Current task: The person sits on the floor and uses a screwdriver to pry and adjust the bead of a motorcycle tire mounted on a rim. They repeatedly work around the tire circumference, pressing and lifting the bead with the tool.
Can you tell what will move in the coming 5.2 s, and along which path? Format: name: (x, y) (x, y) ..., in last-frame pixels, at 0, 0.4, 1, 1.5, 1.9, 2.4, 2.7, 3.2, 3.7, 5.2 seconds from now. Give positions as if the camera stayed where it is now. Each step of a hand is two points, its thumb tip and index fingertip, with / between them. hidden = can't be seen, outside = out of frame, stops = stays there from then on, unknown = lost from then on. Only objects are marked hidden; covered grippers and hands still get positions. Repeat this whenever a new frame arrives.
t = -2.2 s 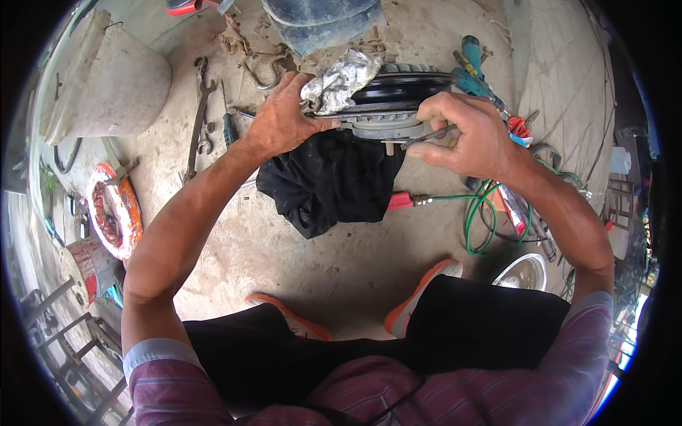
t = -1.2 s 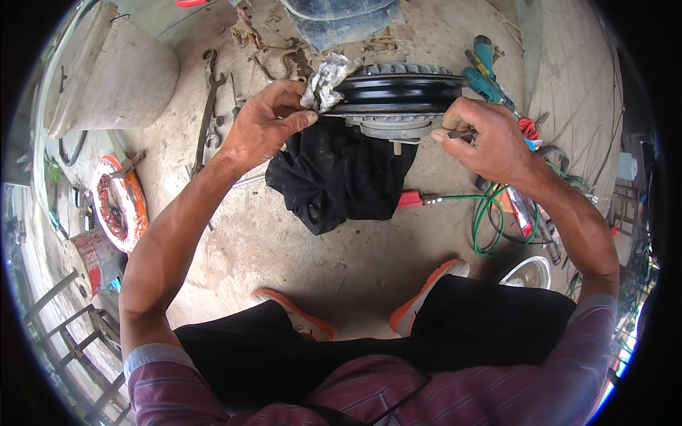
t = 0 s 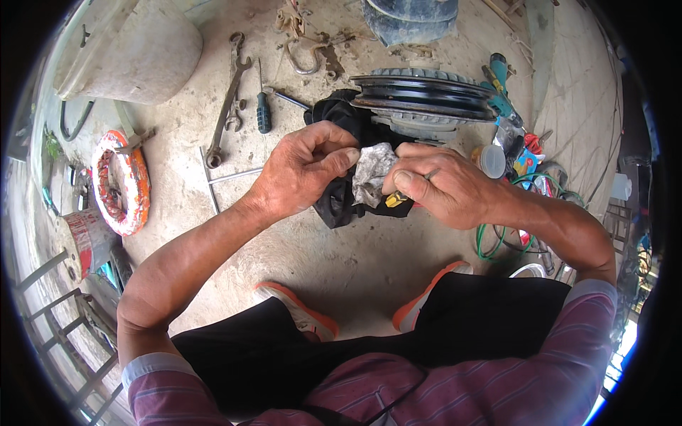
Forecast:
black wheel rim with finned hub motor: (423, 101) (423, 101) (423, 101) (423, 101) (423, 101) (423, 101) (423, 101) (441, 92) (449, 92) (448, 94)
dirty white rag: (374, 173) (358, 129) (379, 124) (391, 113) (447, 108) (420, 106) (437, 103) (486, 117) (498, 117) (432, 124)
yellow-handled flat screwdriver: (399, 198) (409, 167) (406, 158) (392, 153) (362, 101) (378, 111) (387, 107) (448, 127) (464, 124) (392, 128)
left hand: (352, 160)/(356, 151) (339, 132)/(339, 128) (362, 131)/(354, 112) (376, 168)/(388, 147) (338, 118)/(353, 99) (348, 120)/(370, 107) (349, 110)/(375, 102) (410, 137)/(444, 121) (430, 120)/(461, 114) (335, 128)/(387, 119)
right hand: (399, 179)/(401, 192) (419, 149)/(398, 158) (415, 133)/(385, 134) (410, 117)/(386, 152) (457, 121)/(453, 108) (435, 131)/(428, 92) (483, 99)/(485, 73) (468, 76)/(459, 85) (477, 66)/(461, 83) (474, 60)/(461, 86)

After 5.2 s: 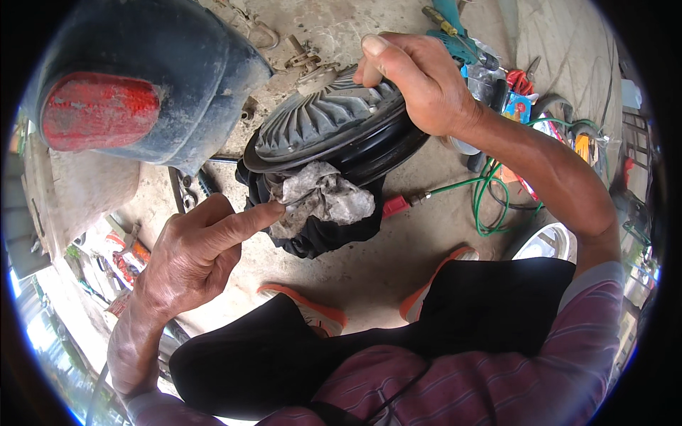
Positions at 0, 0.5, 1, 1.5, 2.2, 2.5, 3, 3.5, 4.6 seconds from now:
black wheel rim with finned hub motor: (339, 128) (332, 129) (327, 134) (309, 144) (313, 140) (308, 141) (304, 148) (313, 142) (327, 136)
dirty white rag: (320, 197) (357, 177) (260, 219) (216, 271) (216, 271) (216, 271) (216, 271) hidden hidden
yellow-handled flat screwdriver: (288, 203) (334, 185) (224, 234) (271, 202) (272, 206) (301, 189) (285, 204) (310, 194) (317, 196)
left hand: (231, 237)/(272, 207) (259, 223)/(322, 189) (192, 268)/(210, 242) (231, 223)/(252, 205) (246, 219)/(271, 200) (271, 204)/(293, 181) (251, 225)/(271, 204) (270, 215)/(297, 190) (259, 238)/(297, 196)
right hand: (366, 45)/(375, 80) (350, 44)/(364, 76) (369, 46)/(366, 71) (386, 35)/(388, 75) (380, 37)/(387, 66) (367, 38)/(376, 66) (372, 39)/(385, 68) (370, 40)/(377, 65) (345, 47)/(362, 71)

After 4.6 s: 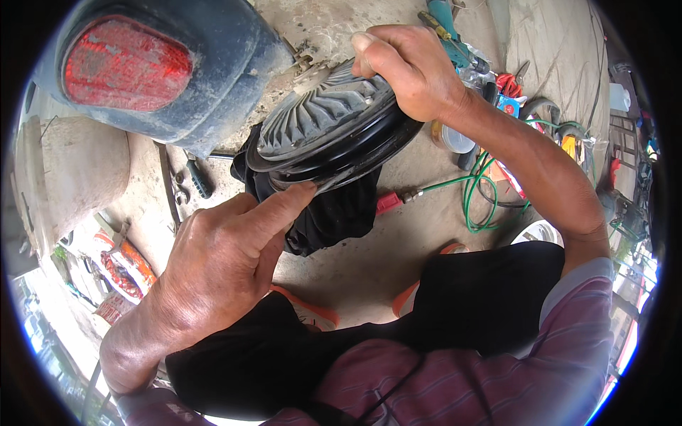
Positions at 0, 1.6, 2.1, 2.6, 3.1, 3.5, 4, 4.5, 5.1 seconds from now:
yellow-handled flat screwdriver: (323, 186) (351, 173) (328, 183) (374, 156) (343, 178) (343, 176) (380, 143) (301, 197) (328, 184)
left hand: (263, 228)/(303, 185) (283, 215)/(331, 174) (266, 227)/(313, 179) (299, 198)/(354, 154) (278, 227)/(328, 178) (276, 225)/(327, 177) (302, 187)/(358, 145) (242, 242)/(284, 199) (271, 214)/(311, 183)
right hand: (356, 45)/(365, 69) (353, 47)/(365, 69) (343, 46)/(356, 68) (350, 44)/(361, 66) (340, 46)/(365, 70) (339, 45)/(364, 66) (335, 40)/(355, 65) (350, 44)/(362, 65) (380, 33)/(389, 60)

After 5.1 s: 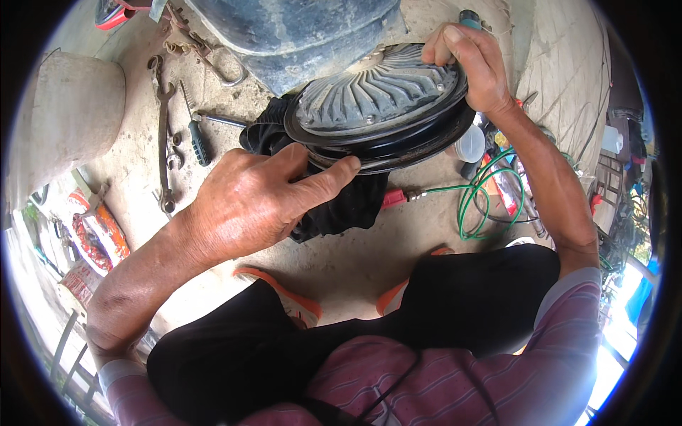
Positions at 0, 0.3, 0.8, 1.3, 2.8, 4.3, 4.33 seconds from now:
yellow-handled flat screwdriver: (365, 165) (341, 173) (388, 156) (364, 166) (354, 171) (359, 169) (376, 161)
left hand: (294, 189)/(350, 160) (272, 201)/(323, 168) (309, 182)/(370, 154) (291, 197)/(350, 167) (286, 201)/(347, 168) (287, 207)/(340, 169) (299, 197)/(354, 160)
right hand: (443, 35)/(437, 60) (449, 34)/(440, 58) (443, 32)/(441, 60) (426, 26)/(425, 56) (422, 25)/(420, 52) stops

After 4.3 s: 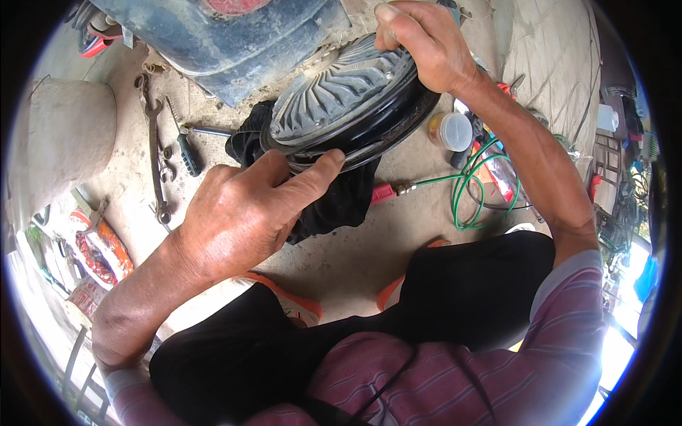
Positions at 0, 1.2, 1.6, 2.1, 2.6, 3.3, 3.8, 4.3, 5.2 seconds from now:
black wheel rim with finned hub motor: (350, 105) (342, 103) (355, 100) (342, 111) (328, 117) (326, 118) (327, 117) (324, 121) (334, 108)
yellow-handled flat screwdriver: (350, 158) (364, 134) (329, 166) (294, 173) (279, 172) (289, 177) (327, 164) (280, 178) (246, 187)
left hand: (279, 198)/(327, 158) (298, 178)/(334, 141) (281, 199)/(307, 170) (245, 202)/(273, 173) (269, 184)/(273, 168) (278, 189)/(264, 188) (296, 186)/(280, 184) (271, 191)/(255, 192) (235, 204)/(234, 203)
right hand: (380, 14)/(390, 45) (359, 7)/(380, 40) (382, 7)/(394, 36) (375, 53)/(376, 44) (352, 134)/(348, 77) (346, 137)/(346, 79) (333, 143)/(341, 78) (361, 162)/(333, 100) (415, 83)/(362, 48)

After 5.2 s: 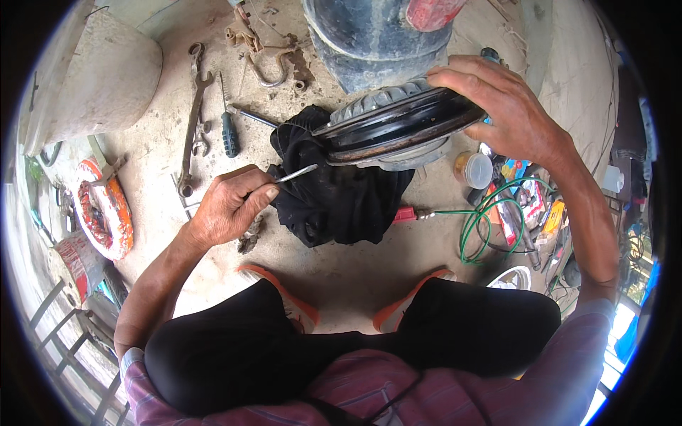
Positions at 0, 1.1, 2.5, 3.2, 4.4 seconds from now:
black wheel rim with finned hub motor: (396, 125) (390, 133) stops
yellow-handled flat screwdriver: (290, 177) (392, 159) (396, 158) (322, 176) (335, 177)
left hand: (277, 190)/(272, 190) (323, 193)/(380, 155) (328, 194)/(373, 157) (302, 184)/(300, 215) (319, 186)/(300, 210)
right hand: (467, 120)/(436, 80) (451, 100)/(438, 99) (442, 95)/(432, 95) (444, 88)/(438, 87) (444, 80)/(439, 85)

